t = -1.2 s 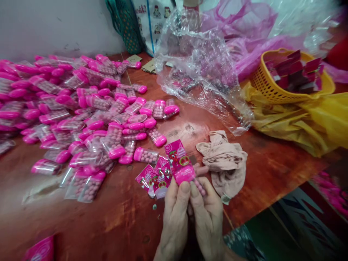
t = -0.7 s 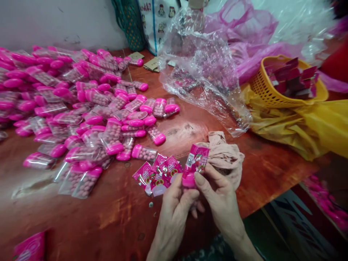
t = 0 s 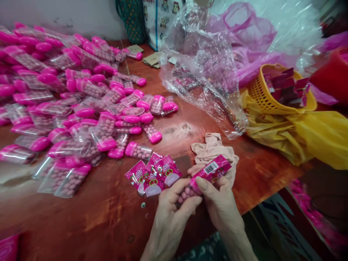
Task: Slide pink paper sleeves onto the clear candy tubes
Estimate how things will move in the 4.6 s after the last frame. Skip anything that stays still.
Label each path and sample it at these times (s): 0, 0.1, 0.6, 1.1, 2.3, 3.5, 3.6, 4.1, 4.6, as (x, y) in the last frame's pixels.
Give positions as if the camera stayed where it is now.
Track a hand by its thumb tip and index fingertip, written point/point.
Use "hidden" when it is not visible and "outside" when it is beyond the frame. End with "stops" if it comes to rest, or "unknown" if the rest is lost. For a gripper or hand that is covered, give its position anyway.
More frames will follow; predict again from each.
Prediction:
clear candy tube with pink cap: (190, 190) (189, 190) (185, 184) (182, 183) (178, 193) (160, 190) (157, 194) (155, 197) (155, 199)
pink printed sleeve: (214, 169) (208, 169) (199, 161) (193, 157) (173, 165) (140, 177) (140, 179) (138, 181) (141, 183)
left hand: (201, 195)/(201, 188) (200, 194)/(199, 189) (193, 186)/(193, 185) (188, 181)/(186, 180) (174, 172)/(177, 181) (151, 183)/(151, 183) (149, 182)/(148, 184) (145, 185)/(149, 183) (150, 184)/(156, 182)
right hand: (195, 180)/(193, 173) (191, 182)/(189, 178) (189, 178)/(187, 181) (201, 167)/(190, 181) (176, 205)/(193, 168) (164, 204)/(163, 186) (164, 206)/(161, 189) (165, 214)/(161, 192) (164, 215)/(163, 192)

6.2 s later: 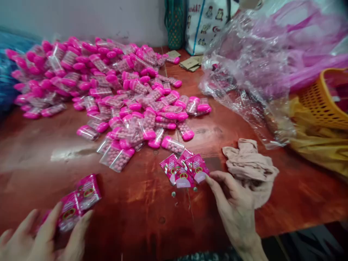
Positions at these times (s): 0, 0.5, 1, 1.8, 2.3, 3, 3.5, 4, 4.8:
pink printed sleeve: (182, 175) (182, 175) (182, 175) (185, 177) (190, 178) (187, 175) (183, 170) (186, 168) (183, 174)
right hand: (211, 180)/(209, 178) (259, 174)/(254, 163) (271, 160)/(257, 169) (199, 165)/(200, 167) (194, 178)/(190, 182) (192, 179)/(189, 167) (193, 177)/(187, 181) (194, 176)/(190, 180) (196, 178)/(189, 185)

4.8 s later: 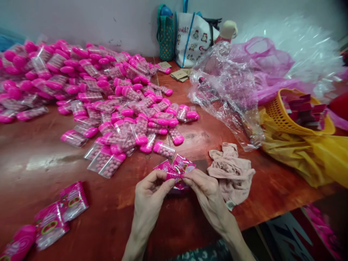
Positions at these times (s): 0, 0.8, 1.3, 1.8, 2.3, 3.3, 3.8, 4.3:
pink printed sleeve: (174, 176) (162, 179) (148, 176) (127, 178) (121, 177) (137, 166) (136, 166) (149, 173)
clear candy tube with pink cap: (176, 136) (176, 136) (173, 148) (174, 147) (166, 179) (168, 178) (169, 178) (171, 190)
left hand: (174, 180)/(171, 180) (156, 176)/(155, 181) (139, 171)/(140, 170) (118, 171)/(113, 168) (110, 171)/(111, 170) (141, 169)/(144, 169) (149, 172)/(147, 168) (156, 183)/(153, 175)
right hand: (186, 179)/(180, 186) (171, 181)/(180, 202) (179, 152)/(167, 144) (173, 153)/(172, 145) (156, 190)/(162, 176) (167, 182)/(167, 175) (165, 185)/(171, 174) (161, 192)/(160, 181)

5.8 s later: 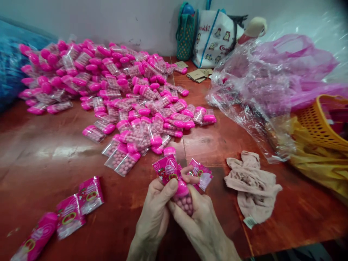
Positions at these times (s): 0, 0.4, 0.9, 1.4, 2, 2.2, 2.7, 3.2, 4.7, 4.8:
pink printed sleeve: (168, 170) (169, 177) (178, 168) (193, 170) (194, 162) (194, 164) (199, 163) (197, 161) (199, 156) (196, 155)
clear candy tube with pink cap: (184, 198) (186, 205) (186, 194) (187, 191) (185, 184) (183, 184) (187, 186) (185, 185) (190, 177) (192, 181)
left hand: (178, 179)/(185, 178) (183, 186)/(190, 190) (188, 189)/(192, 182) (198, 199)/(200, 192) (193, 189)/(196, 183) (191, 186)/(191, 186) (198, 193)/(198, 184) (193, 186)/(184, 172) (195, 183)/(188, 164) (189, 180)/(187, 164)
right hand: (172, 203)/(171, 193) (172, 207)/(171, 198) (172, 196)/(171, 192) (192, 182)/(188, 184) (190, 178)/(187, 184) (187, 181)/(186, 184) (194, 178)/(190, 181) (192, 181)/(188, 182) (191, 176)/(187, 177) (193, 176)/(187, 176)

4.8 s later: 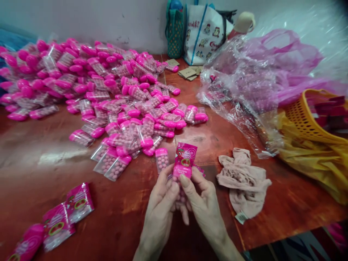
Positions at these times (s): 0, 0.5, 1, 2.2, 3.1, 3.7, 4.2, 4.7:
pink printed sleeve: (185, 156) (165, 161) (163, 170) (153, 183) (158, 190) (138, 182) (154, 183) (164, 189)
clear candy tube with pink cap: (181, 183) (177, 192) (176, 199) (177, 196) (176, 199) (180, 189) (173, 201) (177, 205)
left hand: (178, 182)/(177, 166) (170, 182)/(170, 177) (174, 187)/(183, 185) (149, 180)/(142, 173) (147, 181)/(146, 182) (127, 174)/(122, 173) (145, 178)/(139, 170) (153, 179)/(156, 176)
right hand: (182, 178)/(177, 178) (175, 205)/(169, 201) (172, 213)/(168, 189) (175, 203)/(167, 187) (172, 200)/(166, 192) (184, 188)/(179, 185) (173, 193)/(168, 181) (183, 187)/(171, 182)

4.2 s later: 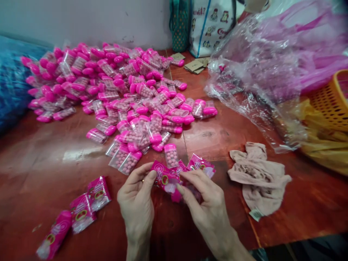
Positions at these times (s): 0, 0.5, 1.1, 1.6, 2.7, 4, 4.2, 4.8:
pink printed sleeve: (165, 177) (175, 182) (175, 195) (165, 191) (157, 195) (174, 203) (175, 205) (172, 202)
clear candy tube with pink cap: (184, 194) (188, 198) (188, 198) (188, 198) (199, 189) (204, 200) (202, 200) (204, 203)
left hand: (155, 171)/(150, 164) (163, 173)/(167, 170) (181, 191)/(182, 186) (168, 187)/(165, 179) (160, 185)/(156, 178) (183, 195)/(186, 187) (182, 199)/(184, 191) (167, 201)/(178, 185)
right hand: (183, 186)/(178, 175) (194, 181)/(181, 176) (193, 188)/(180, 188) (193, 188)/(192, 183) (190, 198)/(194, 192) (199, 205)/(191, 194) (198, 209)/(189, 194) (194, 212)/(190, 195)

